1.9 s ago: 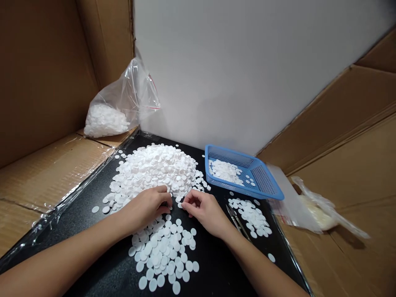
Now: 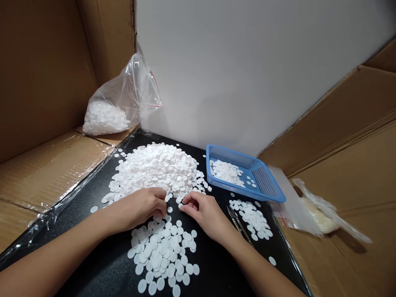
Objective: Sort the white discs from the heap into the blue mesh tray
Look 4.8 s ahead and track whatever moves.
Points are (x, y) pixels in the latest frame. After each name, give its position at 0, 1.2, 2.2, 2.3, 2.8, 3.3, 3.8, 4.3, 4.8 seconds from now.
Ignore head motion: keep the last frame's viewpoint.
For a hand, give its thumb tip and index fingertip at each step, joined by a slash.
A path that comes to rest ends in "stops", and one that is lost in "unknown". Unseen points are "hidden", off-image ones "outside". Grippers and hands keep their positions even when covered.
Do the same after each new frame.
white disc: hidden hidden hidden hidden hidden hidden (158, 208) (164, 200) (167, 202)
left hand: (162, 209)/(161, 222) (163, 224)/(163, 235) (166, 220)/(163, 225) (166, 221)/(164, 223) (153, 210)/(159, 214) (151, 208)/(155, 215) (157, 211)/(157, 211) (173, 205)/(170, 203) (171, 204)/(167, 201)

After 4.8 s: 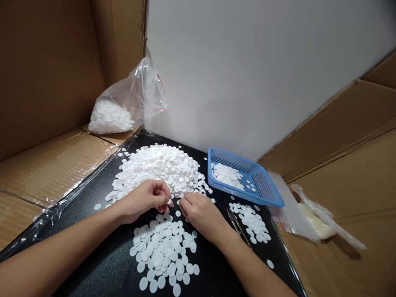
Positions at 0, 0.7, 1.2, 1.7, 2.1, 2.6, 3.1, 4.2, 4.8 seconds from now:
metal thread snips: (238, 228) (238, 228) (238, 228) (236, 226) (236, 225) (238, 207) (219, 215) (213, 218) (228, 215)
white disc: (170, 201) (171, 203) (173, 203) (176, 203) (195, 203) (203, 204) (204, 209) (206, 216) (183, 224)
white disc: (179, 202) (184, 207) (180, 208) (208, 201) hidden hidden hidden hidden hidden
left hand: (173, 203)/(170, 200) (179, 202)/(175, 202) (181, 215)/(176, 216) (187, 205)/(174, 207) (203, 204)/(195, 203) (211, 204)/(205, 205) (214, 210)/(209, 210) (220, 213)/(212, 221) (185, 226)/(180, 232)
right hand: (183, 202)/(184, 211) (181, 206)/(186, 212) (180, 207)/(182, 212) (211, 200)/(205, 204) (236, 226)/(236, 221) (236, 209)/(224, 192) (219, 220)/(211, 201) (217, 222)/(206, 206) (224, 212)/(226, 214)

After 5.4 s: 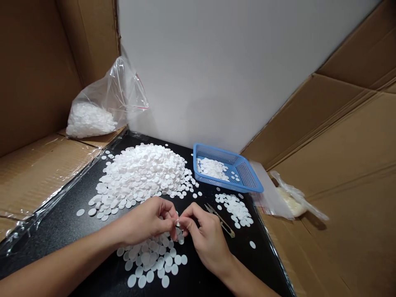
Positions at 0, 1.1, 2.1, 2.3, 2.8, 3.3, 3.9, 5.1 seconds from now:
metal thread snips: (220, 220) (220, 220) (220, 220) (220, 220) (220, 220) (220, 220) (220, 220) (223, 206)
white disc: (178, 223) (153, 192) (161, 203) (165, 205) hidden hidden hidden hidden
white disc: hidden (147, 199) (153, 209) (154, 209) (153, 204) (156, 209) (156, 212) (196, 209)
left hand: (175, 227)/(175, 229) (150, 177)/(162, 183) (157, 191)/(172, 190) (151, 207)/(172, 190) (155, 179)/(169, 184) (160, 188)/(175, 189) (159, 181)/(176, 186) (206, 210)/(198, 212)
right hand: (183, 213)/(183, 227) (168, 200)/(163, 205) (165, 205)/(158, 200) (167, 203)/(164, 207) (161, 213)/(159, 222) (161, 209)/(155, 211) (168, 206)/(153, 203) (221, 208)/(217, 208)

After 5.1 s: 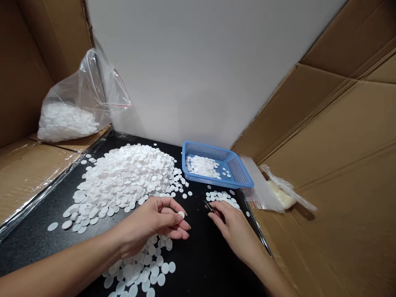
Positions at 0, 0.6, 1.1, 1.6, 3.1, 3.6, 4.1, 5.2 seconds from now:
metal thread snips: (212, 208) (193, 217) (191, 218) (191, 219) (213, 224) stops
left hand: (192, 215)/(184, 217) (194, 213)/(189, 216) (195, 215)/(190, 219) (196, 215)/(191, 221) (139, 252)/(134, 256) (125, 207)/(135, 211) (128, 206)/(129, 213) (155, 199)/(156, 203)
right hand: (211, 209)/(206, 209) (200, 223)/(190, 204) (199, 223)/(186, 206) (200, 224)/(186, 207) (170, 200)/(169, 207) (169, 209)/(169, 216) (172, 210)/(176, 214) (167, 208)/(167, 213)

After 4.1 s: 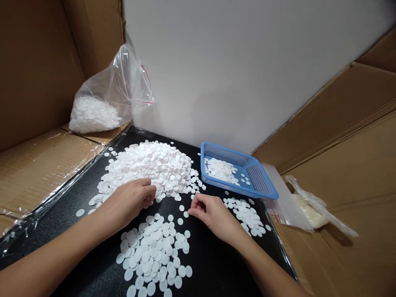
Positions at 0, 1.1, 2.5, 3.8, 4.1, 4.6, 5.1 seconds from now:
white disc: (186, 214) (181, 208) (177, 212) (193, 220) hidden hidden hidden
left hand: (145, 199)/(147, 207) (176, 197)/(174, 200) (175, 206)/(175, 205) (154, 244)/(165, 240) (168, 245)/(169, 244) (166, 219)/(162, 226) (161, 205)/(168, 209)
right hand: (188, 210)/(193, 214) (183, 206)/(184, 211) (174, 207)/(179, 215) (199, 220)/(198, 224) (249, 217)/(252, 223) (175, 200)/(174, 206) (179, 202)/(180, 209)

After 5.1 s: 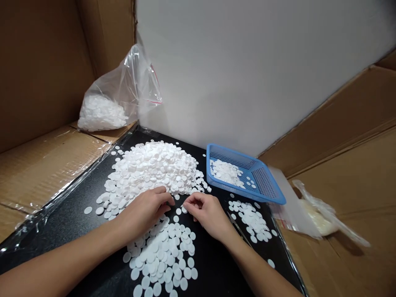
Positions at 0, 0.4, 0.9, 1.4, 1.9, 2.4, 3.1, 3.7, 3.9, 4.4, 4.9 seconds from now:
white disc: hidden hidden (177, 207) (178, 207) (177, 208) (180, 207) (168, 230) hidden hidden hidden hidden
left hand: (167, 204)/(174, 209) (176, 209)/(177, 214) (180, 210)/(174, 208) (186, 215)/(178, 207) (183, 215)/(178, 208) (184, 201)/(181, 201) (168, 230)/(173, 237) (166, 227)/(167, 226) (166, 201)/(165, 209) (153, 185)/(157, 185) (145, 204)/(152, 201)
right hand: (185, 203)/(186, 209) (189, 204)/(188, 208) (191, 218)/(192, 219) (179, 210)/(179, 206) (185, 210)/(182, 215) (189, 210)/(186, 217) (187, 214)/(192, 215) (192, 207)/(194, 213) (186, 210)/(186, 206) (184, 212)/(184, 221) (163, 210)/(155, 211)

